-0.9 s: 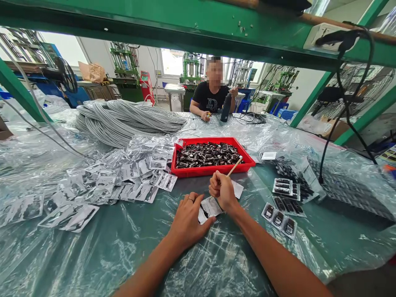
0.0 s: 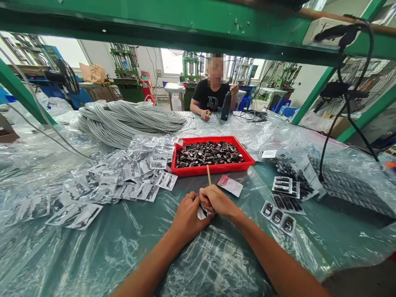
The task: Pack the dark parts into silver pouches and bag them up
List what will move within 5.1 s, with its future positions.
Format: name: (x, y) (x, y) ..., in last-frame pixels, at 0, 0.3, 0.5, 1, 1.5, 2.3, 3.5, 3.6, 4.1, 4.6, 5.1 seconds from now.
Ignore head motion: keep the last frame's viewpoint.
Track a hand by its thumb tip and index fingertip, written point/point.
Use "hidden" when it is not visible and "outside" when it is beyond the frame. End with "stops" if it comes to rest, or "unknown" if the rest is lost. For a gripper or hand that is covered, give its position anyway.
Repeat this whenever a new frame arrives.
wooden stick: (209, 180) (213, 190) (206, 195) (216, 199) (216, 199) (216, 199) (216, 199) (216, 199) (243, 248) (233, 167) (227, 172)
silver blister pack: (204, 212) (195, 201) (187, 192) (201, 155) (197, 153) (193, 150) (153, 139) hidden hidden hidden hidden
silver blister pack: (230, 186) (230, 186) (230, 186) (230, 186) (230, 186) (230, 186) (230, 186) (230, 186) (229, 185) (214, 198) (212, 200)
left hand: (209, 213)/(205, 204) (200, 205)/(194, 195) (186, 179)/(188, 182) (202, 144)/(202, 149) (195, 148)/(194, 149) (192, 143)/(191, 145) (153, 134)/(151, 135) (137, 135)/(133, 131) (218, 193)/(224, 183) (218, 210)/(210, 194) (217, 206)/(211, 197)
right hand: (199, 185)/(207, 197) (216, 196)/(216, 198) (211, 188)/(203, 180) (201, 145)/(202, 152) (210, 147)/(207, 142) (202, 151)/(198, 143) (211, 143)/(206, 138) (207, 161)/(204, 159) (256, 245)/(250, 246) (220, 159)/(216, 178) (210, 172)/(214, 190)

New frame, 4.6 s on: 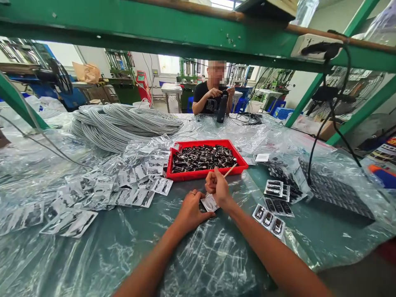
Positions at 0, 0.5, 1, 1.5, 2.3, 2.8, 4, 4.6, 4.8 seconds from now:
wooden stick: (226, 174) (221, 179) (230, 178) (218, 180) (234, 175) (224, 181) (217, 188) stops
silver blister pack: (209, 203) (206, 205) (210, 205) (208, 205) (213, 203) (210, 206) (195, 160) (193, 157) (192, 155)
left hand: (213, 214)/(205, 199) (211, 210)/(206, 202) (213, 212)/(207, 199) (211, 210)/(208, 199) (215, 211)/(208, 196) (213, 210)/(209, 200) (194, 152)/(193, 153) (194, 151)/(192, 148) (189, 150)/(188, 150)
right hand: (214, 166)/(211, 184) (204, 178)/(208, 196) (214, 171)/(216, 187) (206, 175)/(206, 193) (220, 168)/(221, 184) (208, 179)/(215, 193) (202, 150)/(198, 152) (192, 154)/(191, 155) (201, 152)/(198, 152)

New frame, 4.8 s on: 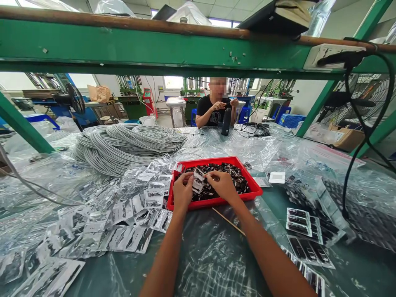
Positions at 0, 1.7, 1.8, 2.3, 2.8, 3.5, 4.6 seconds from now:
wooden stick: (229, 222) (236, 226) (237, 242) outside (260, 238) (256, 245) (252, 232)
silver blister pack: (303, 271) (303, 271) (303, 271) (288, 272) (235, 268) (226, 261) (231, 264)
right hand: (207, 176)/(204, 176) (224, 227)/(224, 223) (229, 242)/(230, 240) outside (244, 226)/(242, 251) (233, 238)/(241, 265) (227, 235)/(237, 259)

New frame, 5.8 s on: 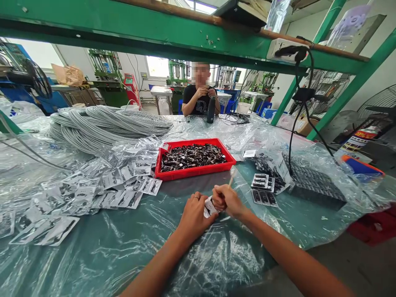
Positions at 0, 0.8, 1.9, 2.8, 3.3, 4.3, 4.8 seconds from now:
wooden stick: (230, 185) (226, 192) (226, 192) (226, 192) (226, 192) (226, 192) (251, 222)
silver blister pack: (210, 207) (186, 150) (185, 149) (184, 146) (165, 147) (130, 157) hidden
left hand: (214, 214)/(210, 204) (188, 148)/(186, 148) (185, 149)/(185, 148) (184, 151)/(182, 145) (162, 146)/(163, 142) (133, 152)/(134, 151) (210, 181)/(211, 176)
right hand: (213, 184)/(220, 199) (186, 151)/(184, 146) (183, 152)/(183, 151) (183, 154)/(181, 150) (190, 150)/(186, 146) (199, 144)/(193, 147) (220, 226)/(220, 224)

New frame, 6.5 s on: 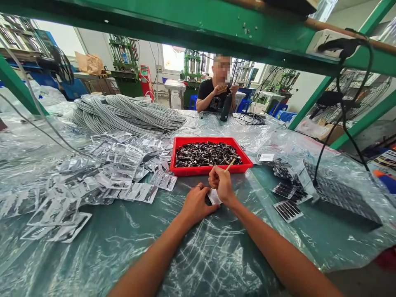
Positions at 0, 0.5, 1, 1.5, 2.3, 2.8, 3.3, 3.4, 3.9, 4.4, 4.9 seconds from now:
wooden stick: (227, 169) (233, 171) (228, 173) (239, 165) (230, 190) stops
silver blister pack: (213, 197) (213, 197) (212, 198) (221, 196) (207, 196) (201, 149) (196, 150) (197, 148) (198, 147) (197, 140) (198, 144)
left hand: (217, 206)/(211, 193) (215, 204)/(210, 194) (219, 203)/(212, 194) (225, 202)/(218, 190) (211, 189)/(209, 187) (203, 141)/(200, 142) (194, 147)/(193, 144) (195, 146)/(195, 144) (202, 144)/(200, 141) (197, 141)/(196, 140) (194, 145)/(197, 142)
right hand: (214, 167)/(213, 181) (218, 172)/(223, 186) (214, 173)/(217, 186) (226, 162)/(228, 173) (232, 194)/(230, 189) (201, 143)/(199, 144) (213, 145)/(207, 142) (206, 146)/(200, 143) (202, 145)/(201, 148) (198, 148)/(194, 142) (202, 148)/(197, 147)

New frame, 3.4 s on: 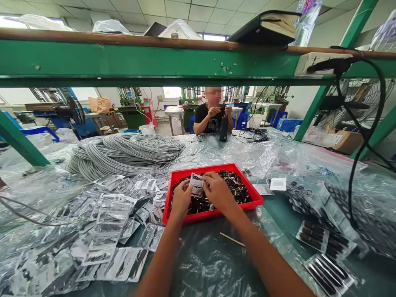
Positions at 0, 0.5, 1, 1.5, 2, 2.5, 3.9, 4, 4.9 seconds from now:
wooden stick: (240, 243) (240, 243) (240, 243) (240, 243) (241, 239) outside (259, 262) (266, 248) (276, 230)
silver blister pack: (197, 184) (197, 184) (195, 176) (197, 179) hidden hidden hidden hidden hidden
silver blister pack: (329, 273) (329, 273) (329, 273) (329, 273) (329, 273) (329, 268) (229, 273) (235, 271) (242, 264)
left hand: (194, 184)/(194, 180) (200, 184)/(199, 177) (195, 180)/(195, 175) (192, 184)/(196, 178) (157, 170)/(150, 156) (336, 295)/(326, 266) (239, 288)/(231, 266) (240, 293)/(230, 261) (244, 281)/(231, 259)
right hand: (206, 183)/(199, 179) (201, 183)/(201, 186) (197, 187)/(192, 180) (202, 186)/(196, 184) (236, 238)/(235, 234) outside (231, 258)/(247, 290) (243, 244)/(256, 272) (251, 224)/(260, 247)

